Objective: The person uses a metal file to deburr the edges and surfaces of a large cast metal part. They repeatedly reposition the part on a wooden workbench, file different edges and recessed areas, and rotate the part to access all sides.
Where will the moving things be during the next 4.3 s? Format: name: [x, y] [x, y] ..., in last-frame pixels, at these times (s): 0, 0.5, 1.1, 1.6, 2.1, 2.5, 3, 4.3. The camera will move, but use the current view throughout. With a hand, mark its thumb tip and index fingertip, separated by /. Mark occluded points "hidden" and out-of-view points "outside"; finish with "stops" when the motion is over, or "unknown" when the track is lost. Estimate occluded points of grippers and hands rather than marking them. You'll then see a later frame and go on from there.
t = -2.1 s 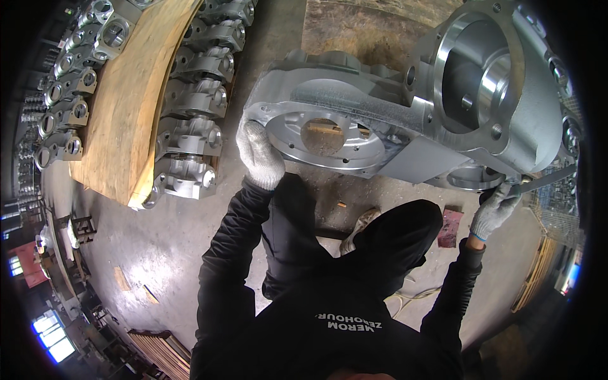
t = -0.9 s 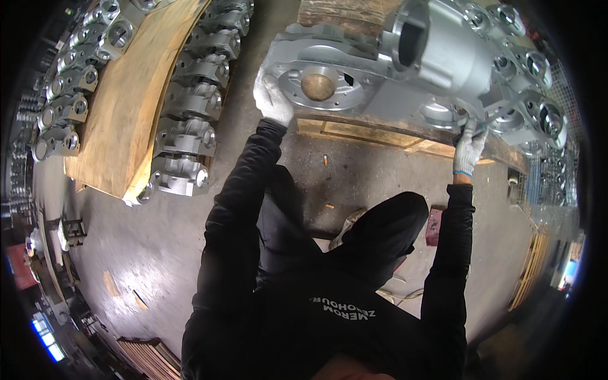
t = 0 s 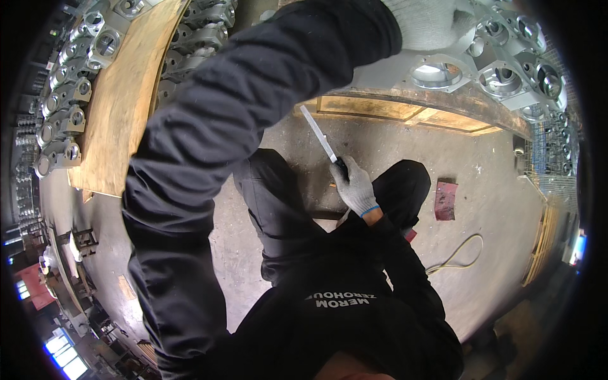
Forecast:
large cast metal housing: [399, 68] [376, 30] [369, 27] [369, 24] [372, 20] [385, 30] [390, 49] [385, 49]
metal file with dark handle: [324, 142] [317, 115] [304, 87] [299, 67] [308, 78] [343, 146] [338, 105] [340, 92]
left hand: [464, 14]/outside outside outside outside outside outside outside [324, 75]/[340, 92]
right hand: [333, 167]/[339, 164] [319, 136]/[321, 139] [302, 91]/[296, 106] [310, 80]/[308, 99] [303, 101]/[296, 115] [354, 175]/[351, 163] [350, 118]/[345, 106] [365, 101]/[354, 94]

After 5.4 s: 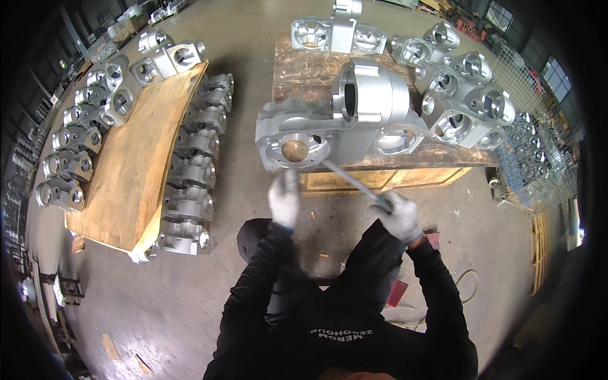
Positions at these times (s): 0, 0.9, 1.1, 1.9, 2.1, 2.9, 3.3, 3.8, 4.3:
large cast metal housing: [355, 131] [347, 146] [351, 128] [346, 103] stops
metal file with dark handle: [357, 184] [444, 147] [437, 132] [412, 84] [429, 104] [423, 137] [412, 106] [409, 96] [415, 99]
left hand: [291, 170]/[296, 178] [240, 154]/[241, 154] [242, 125]/[247, 134] [282, 82]/[270, 73] [306, 106]/[293, 110] [304, 112]/[295, 116] [307, 110]/[295, 116] [310, 109]/[298, 117] [315, 111]/[301, 116]
right hand: [375, 206]/[384, 194] [425, 159]/[418, 165] [427, 135]/[422, 142] [407, 100]/[410, 114] [429, 131]/[432, 123] [430, 155]/[428, 141] [422, 131]/[420, 118] [419, 121]/[418, 111] [425, 107]/[423, 107]

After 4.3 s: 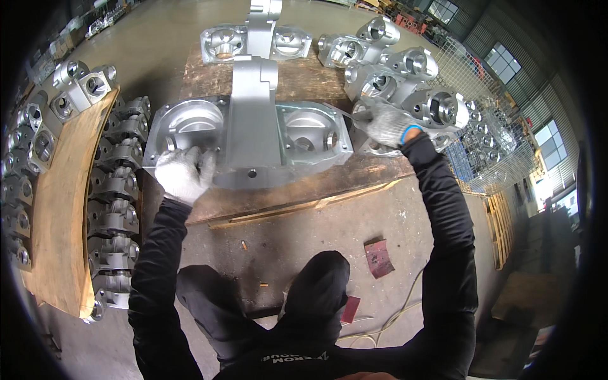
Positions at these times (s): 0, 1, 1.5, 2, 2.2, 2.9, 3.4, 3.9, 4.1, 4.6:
large cast metal housing: [253, 135] [252, 134] [255, 135] [249, 144] [246, 142] [243, 149] [229, 148] [240, 151] [235, 157] [220, 122]
metal file with dark handle: [342, 112] [299, 105] [292, 112] [258, 120] [260, 108] [171, 119] [162, 127] [156, 140] [145, 152] [156, 186]
left hand: [211, 151]/[198, 158] [220, 152]/[204, 159] [227, 160]/[206, 157] [246, 179]/[216, 172] [251, 182]/[220, 174] [252, 180]/[224, 164] [254, 180]/[225, 151] [256, 181]/[228, 161] [251, 175]/[225, 162] [237, 171]/[227, 152]
right hand: [355, 122]/[353, 121] [321, 115]/[327, 114] [305, 122]/[316, 124] [276, 131]/[274, 120] [270, 119]/[268, 113] [193, 128]/[194, 120] [175, 132]/[173, 124] [184, 137]/[177, 134] [171, 152]/[161, 145] [188, 188]/[178, 183]

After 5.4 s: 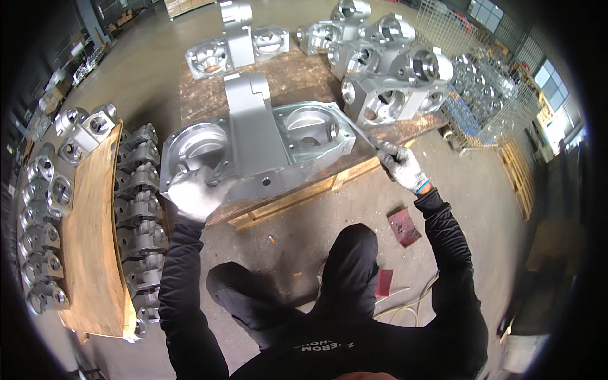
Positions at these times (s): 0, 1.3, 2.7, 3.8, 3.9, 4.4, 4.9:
large cast metal housing: [258, 142] [257, 148] [259, 147] [254, 143] [255, 142] [247, 152] [261, 162]
metal file with dark handle: [359, 131] [336, 110] [322, 144] [310, 129] [310, 129] [257, 139] [266, 108]
left hand: [236, 179]/[211, 176] [234, 187]/[206, 184] [236, 188]/[210, 184] [272, 87]/[265, 103] [277, 92]/[267, 104] [309, 121]/[302, 120] [307, 143]/[306, 143]
right hand: [381, 157]/[374, 148] [355, 128]/[346, 118] [352, 153]/[347, 151] [321, 90]/[328, 91] [321, 93]/[325, 94] [335, 110]/[331, 112] [336, 107]/[332, 113]

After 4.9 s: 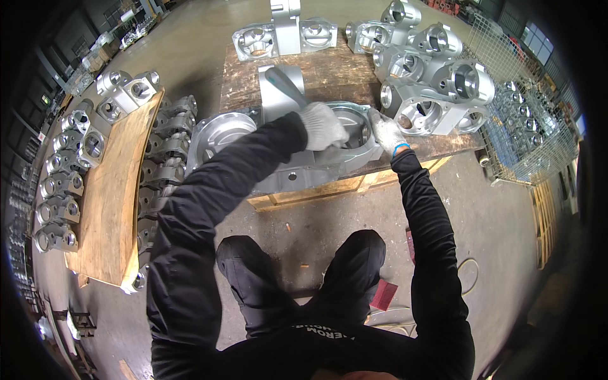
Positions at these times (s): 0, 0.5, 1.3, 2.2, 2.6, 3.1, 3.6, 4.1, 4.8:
large cast metal housing: [290, 150] [294, 150] [295, 139] [287, 130] [288, 129] [287, 133] [288, 132] [283, 133] [279, 133]
metal file with dark handle: [298, 98] [334, 83] [295, 57] [385, 147] [370, 133] [359, 137] [324, 122] [323, 135] [264, 137]
left hand: [335, 139]/[334, 138] [341, 133]/[344, 134] [335, 113]/[337, 111] [237, 146]/[222, 147] [238, 148]/[227, 145] [241, 147]/[229, 140] [244, 145]/[234, 141] [249, 142]/[240, 133] [249, 143]/[243, 135]
right hand: [371, 109]/[368, 115] [374, 112]/[370, 117] [373, 107]/[385, 97] [385, 175]/[388, 155] [380, 153]/[375, 139] [366, 159]/[361, 145] [342, 162]/[340, 137] [324, 168]/[328, 148] [284, 172]/[282, 144]

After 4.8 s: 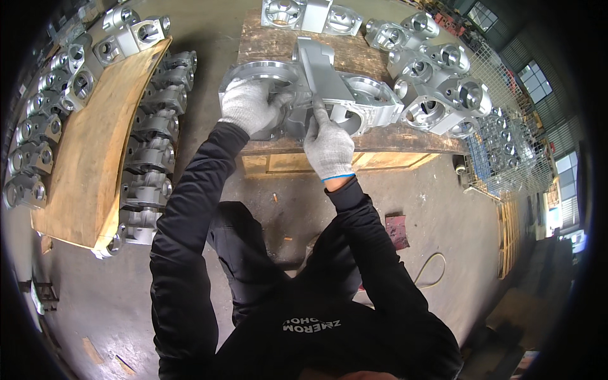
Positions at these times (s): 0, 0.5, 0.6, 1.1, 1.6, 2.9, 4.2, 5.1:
large cast metal housing: [318, 93] [318, 95] [317, 96] [321, 97] [320, 97] [317, 95] [289, 95] [301, 129]
metal file with dark handle: [313, 90] [321, 116] [323, 116] [285, 165] [291, 133] [332, 141] [299, 96] [343, 126]
left hand: [288, 95]/[278, 87] [278, 94]/[278, 84] [277, 98]/[275, 87] [272, 104]/[274, 84] [269, 95]/[264, 88] [264, 88]/[260, 83] [253, 78]/[245, 74] [275, 94]/[269, 90]
right hand: [317, 130]/[322, 103] [332, 150]/[330, 132] [336, 161]/[336, 141] [295, 200]/[295, 181] [298, 179]/[300, 158] [341, 164]/[341, 154] [287, 108]/[291, 107] [342, 134]/[339, 125]

